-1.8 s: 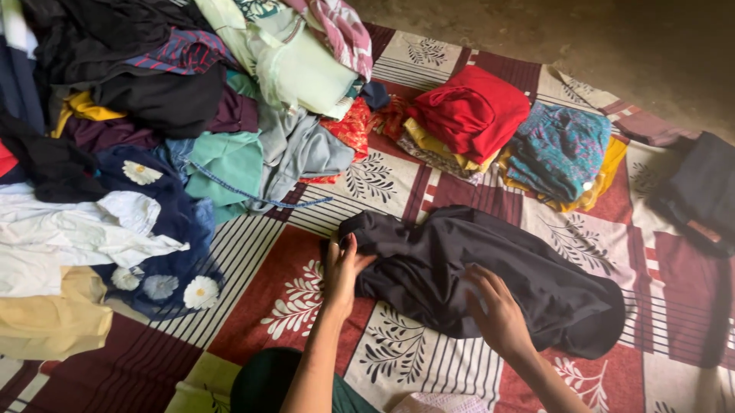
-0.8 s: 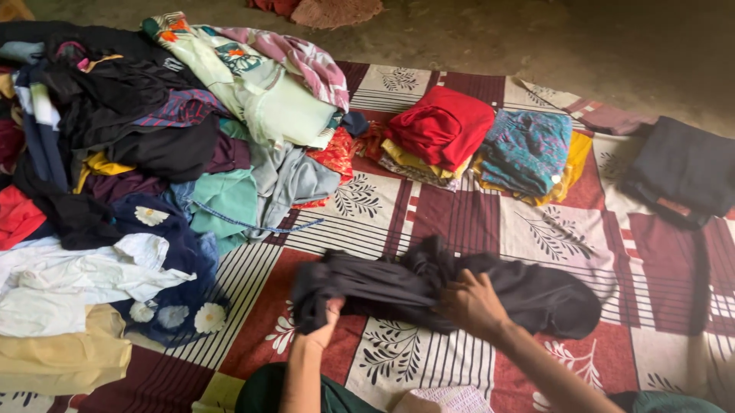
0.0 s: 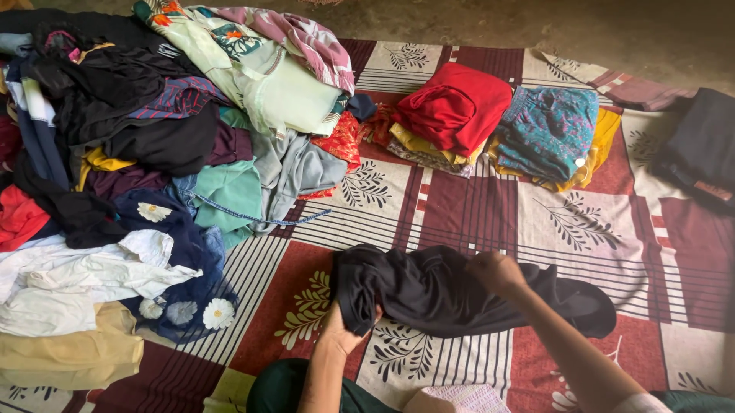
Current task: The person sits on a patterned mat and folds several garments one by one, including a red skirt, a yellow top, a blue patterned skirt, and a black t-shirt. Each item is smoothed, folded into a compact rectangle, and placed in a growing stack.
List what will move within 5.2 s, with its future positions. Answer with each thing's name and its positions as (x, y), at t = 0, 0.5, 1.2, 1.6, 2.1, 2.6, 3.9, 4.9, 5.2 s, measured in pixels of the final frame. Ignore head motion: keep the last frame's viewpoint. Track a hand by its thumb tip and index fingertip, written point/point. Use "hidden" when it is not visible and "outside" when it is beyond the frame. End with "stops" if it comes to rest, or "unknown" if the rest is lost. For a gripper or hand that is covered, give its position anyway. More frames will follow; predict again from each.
black t-shirt: (459, 295) (470, 255) (545, 249) (512, 308) (496, 286) (479, 261) (478, 245) (475, 253) (463, 247)
left hand: (352, 282)/(364, 281) (332, 230)/(332, 218) (253, 178)/(223, 158) (328, 202)/(324, 194) (336, 169)/(349, 164) (356, 242)/(329, 223) (395, 306)/(372, 283) (320, 253)/(309, 250) (357, 283)/(323, 285)
right hand: (466, 265)/(471, 255) (644, 195)/(634, 189) outside (696, 203)/(701, 197) (667, 201)/(681, 186) (571, 258)/(579, 232) (523, 323)/(525, 297) (639, 278)/(647, 259) (594, 280)/(598, 265)

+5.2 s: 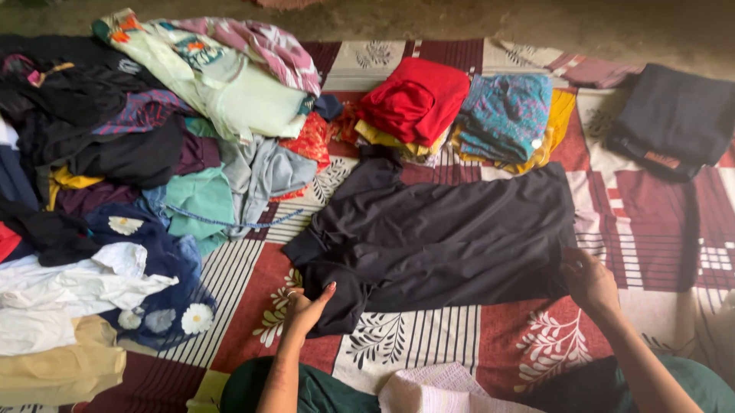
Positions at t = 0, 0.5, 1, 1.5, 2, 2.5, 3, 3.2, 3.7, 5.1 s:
black t-shirt: (436, 243) (441, 247) (436, 239) (441, 248) (437, 249) (446, 231) (449, 36) (455, 6) (458, 185) (479, 235)
left hand: (335, 286)/(303, 290) (340, 290)/(325, 291) (297, 271)/(288, 251) (282, 268)/(293, 249) (280, 259)/(286, 244) (299, 236)/(296, 222) outside outside (322, 242)/(329, 235) (378, 325)/(363, 296)
right hand: (565, 266)/(568, 251) (554, 240)/(553, 229) (585, 245)/(581, 229) (609, 252)/(605, 241) (628, 260)/(625, 247) (612, 209)/(621, 203) outside outside (634, 237)/(636, 223) (605, 295)/(630, 278)

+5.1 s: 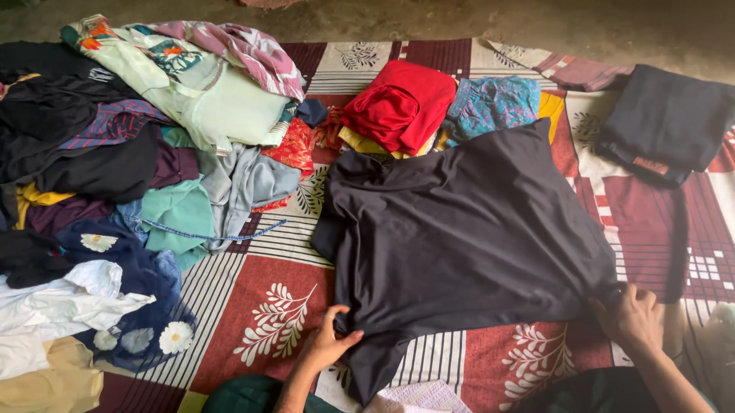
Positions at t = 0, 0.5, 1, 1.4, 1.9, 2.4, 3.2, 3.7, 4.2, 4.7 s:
black t-shirt: (465, 241) (473, 240) (466, 221) (464, 213) (482, 249) (465, 264) (456, 262) (449, 256) (447, 253) (438, 256)
left hand: (362, 335)/(347, 304) (367, 373)/(352, 322) (344, 255)/(341, 244) (357, 275)/(341, 275) (349, 279)/(341, 275) (352, 307)/(361, 282) (342, 290)/(332, 274) (319, 275)/(302, 275) (330, 251)/(323, 235) (319, 242)/(311, 229)
right hand: (592, 301)/(617, 283) (611, 300)/(631, 306) (624, 253)/(607, 254) (579, 257)/(609, 249) (638, 294)/(658, 290) (587, 309)/(577, 287) (406, 260)/(413, 240) (362, 283)/(365, 259) (377, 230)/(376, 208) (382, 198)/(386, 178)

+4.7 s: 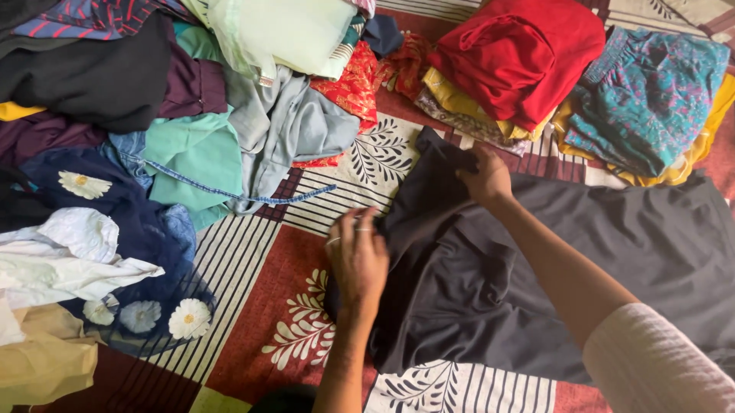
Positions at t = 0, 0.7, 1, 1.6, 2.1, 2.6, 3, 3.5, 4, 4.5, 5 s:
black t-shirt: (540, 275) (545, 291) (560, 298) (568, 309) (545, 309) (547, 310) (547, 310) (538, 307) (459, 315) (443, 291) (446, 296)
left hand: (378, 229)/(371, 209) (418, 242)/(382, 206) (413, 248)/(376, 205) (504, 304)/(504, 262) (504, 309)/(512, 274) (583, 358)/(572, 333) (606, 346)/(601, 306) (622, 353)/(605, 323) (384, 323)/(403, 302) (383, 312)/(370, 296) (395, 324)/(344, 297)
right hand: (457, 172)/(467, 146) (551, 254)/(531, 222) (590, 233)/(589, 219) (618, 277)/(608, 252) (728, 346)/outside (708, 374)/(716, 347) (716, 305)/outside (718, 299)/(708, 293) (502, 268)/(489, 252) (441, 268)/(433, 247) (405, 264)/(402, 226)

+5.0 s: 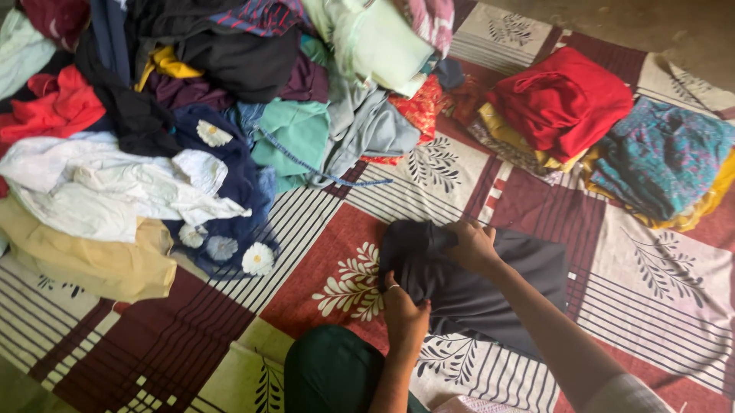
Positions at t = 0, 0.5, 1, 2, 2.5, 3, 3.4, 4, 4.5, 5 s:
black t-shirt: (477, 283) (559, 212) (520, 312) (515, 307) (516, 311) (515, 305) (525, 305) (524, 312) stops
left hand: (430, 298)/(388, 270) (505, 231)/(512, 197) (492, 392)/(509, 395) (463, 343)/(465, 349) (484, 349)/(474, 348) (447, 339)/(448, 323) (508, 370)/(483, 330) (495, 373)/(504, 333) (511, 366)/(506, 319) (491, 356)/(517, 330)
right hand: (443, 254)/(445, 222) (616, 201)/(613, 168) (589, 366)/(581, 350) (553, 336)/(550, 331) (551, 366)/(542, 365) (576, 351)/(571, 357) (590, 355)/(562, 356) (586, 352)/(583, 347) (561, 376)/(563, 336) (558, 384)/(536, 352)

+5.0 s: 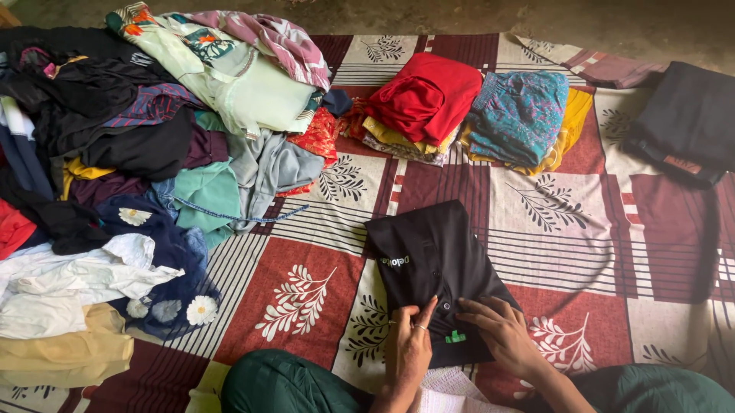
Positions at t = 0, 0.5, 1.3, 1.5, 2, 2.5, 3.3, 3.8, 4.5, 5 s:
black t-shirt: (442, 281) (444, 274) (436, 280) (433, 273) (446, 279) (505, 268) (526, 258) (533, 85) (516, 114) (516, 114)
left hand: (422, 328)/(431, 296) (446, 306)/(439, 278) (421, 269)/(386, 249) (408, 283)/(371, 272) (418, 277)/(417, 276) (452, 256)/(466, 258) (486, 224)/(489, 220) (479, 78)/(463, 70) (480, 176)/(473, 136) (316, 208)/(282, 173)
right hand: (481, 333)/(457, 310) (461, 312)/(459, 279) (458, 265)/(462, 235) (480, 272)/(490, 247) (490, 276)/(481, 271) (558, 261)/(534, 254) (559, 248)/(537, 250) (571, 104)/(565, 99) (500, 182)/(513, 148) (343, 201)/(340, 163)

